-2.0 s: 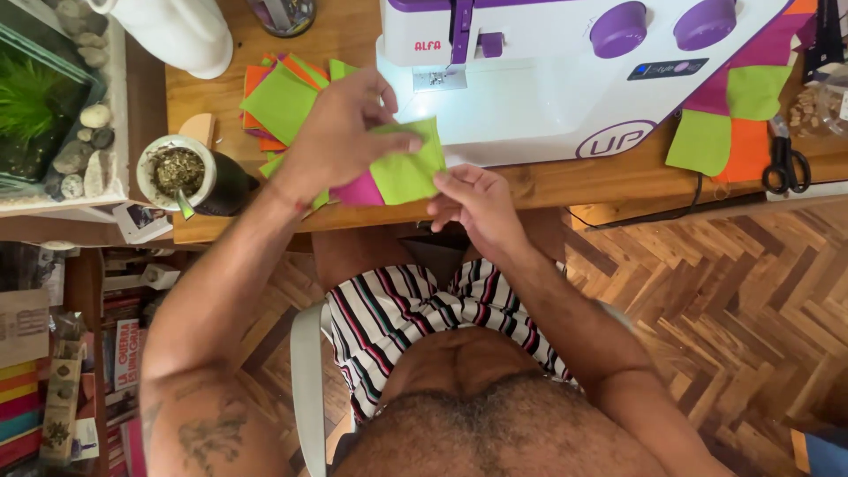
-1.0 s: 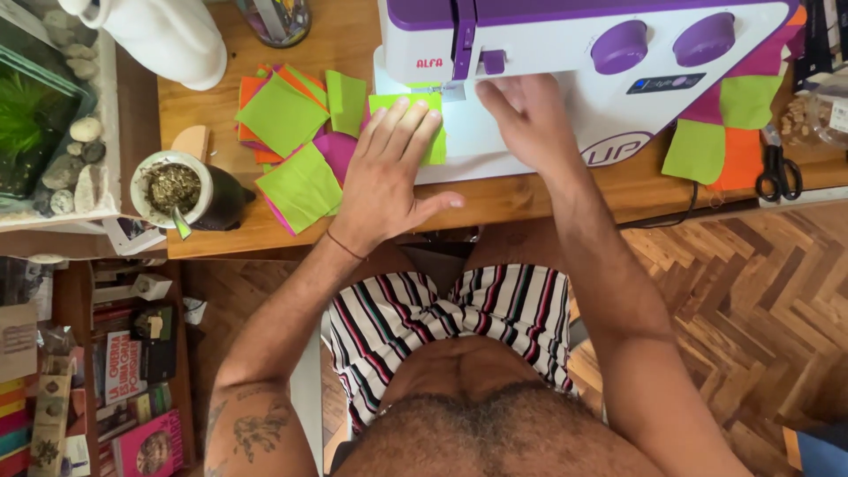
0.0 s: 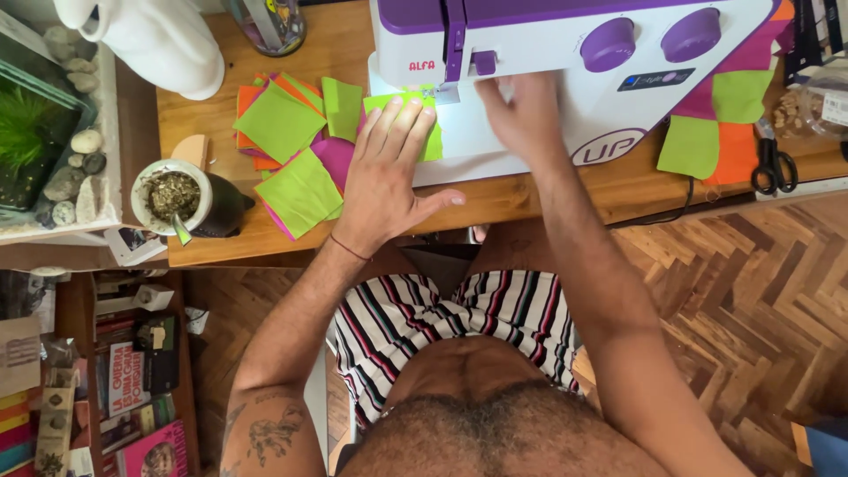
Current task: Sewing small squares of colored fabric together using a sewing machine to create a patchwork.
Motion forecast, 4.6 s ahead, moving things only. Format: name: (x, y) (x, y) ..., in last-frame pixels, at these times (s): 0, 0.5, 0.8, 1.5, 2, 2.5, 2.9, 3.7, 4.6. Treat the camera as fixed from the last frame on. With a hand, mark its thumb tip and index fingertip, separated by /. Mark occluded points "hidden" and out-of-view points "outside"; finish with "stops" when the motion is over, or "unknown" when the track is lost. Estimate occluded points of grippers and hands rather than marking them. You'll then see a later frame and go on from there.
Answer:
lime green fabric square layered on magenta: (403, 127) (402, 121) (400, 122) (403, 121) (402, 120) (403, 118) (402, 116) (403, 107) (402, 100)
left hand: (473, 201)/(431, 107) (473, 213)/(432, 107) (471, 211)/(430, 107) (464, 211)/(432, 106) (467, 224)/(433, 107) (467, 223)/(437, 102) (457, 225)/(433, 106) (444, 242)/(418, 128) (444, 235)/(416, 120)
right hand: (482, 86)/(480, 83) (446, 157)/(434, 147) (446, 157)/(435, 146) (512, 101)/(498, 65) (453, 161)/(432, 146) (442, 166)/(428, 146) (439, 167)/(428, 143) (429, 164)/(426, 135) (418, 165)/(425, 128)

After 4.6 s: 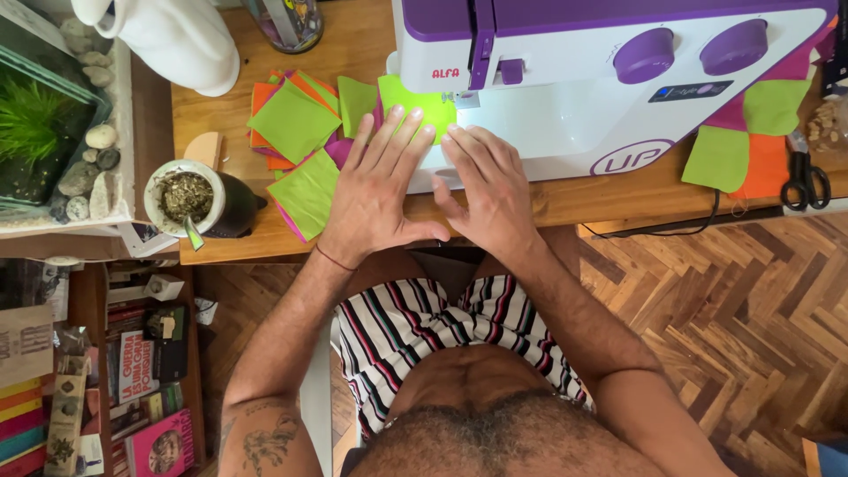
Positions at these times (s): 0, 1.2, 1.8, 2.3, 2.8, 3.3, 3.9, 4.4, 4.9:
lime green fabric square layered on magenta: (417, 110) (415, 101) (415, 97) (413, 94) (410, 92) (409, 90) (400, 84) (393, 79) (391, 73)
left hand: (456, 249)/(430, 130) (453, 237)/(429, 122) (451, 231)/(428, 117) (449, 228)/(427, 115) (435, 221)/(423, 110) (433, 218)/(424, 105) (432, 212)/(423, 100) (432, 205)/(421, 98) (431, 199)/(420, 100)
right hand: (431, 176)/(440, 139) (425, 175)/(441, 132) (419, 173)/(440, 126) (417, 170)/(440, 123) (417, 165)/(443, 124) (461, 156)/(475, 136) (502, 119)/(505, 71) stops

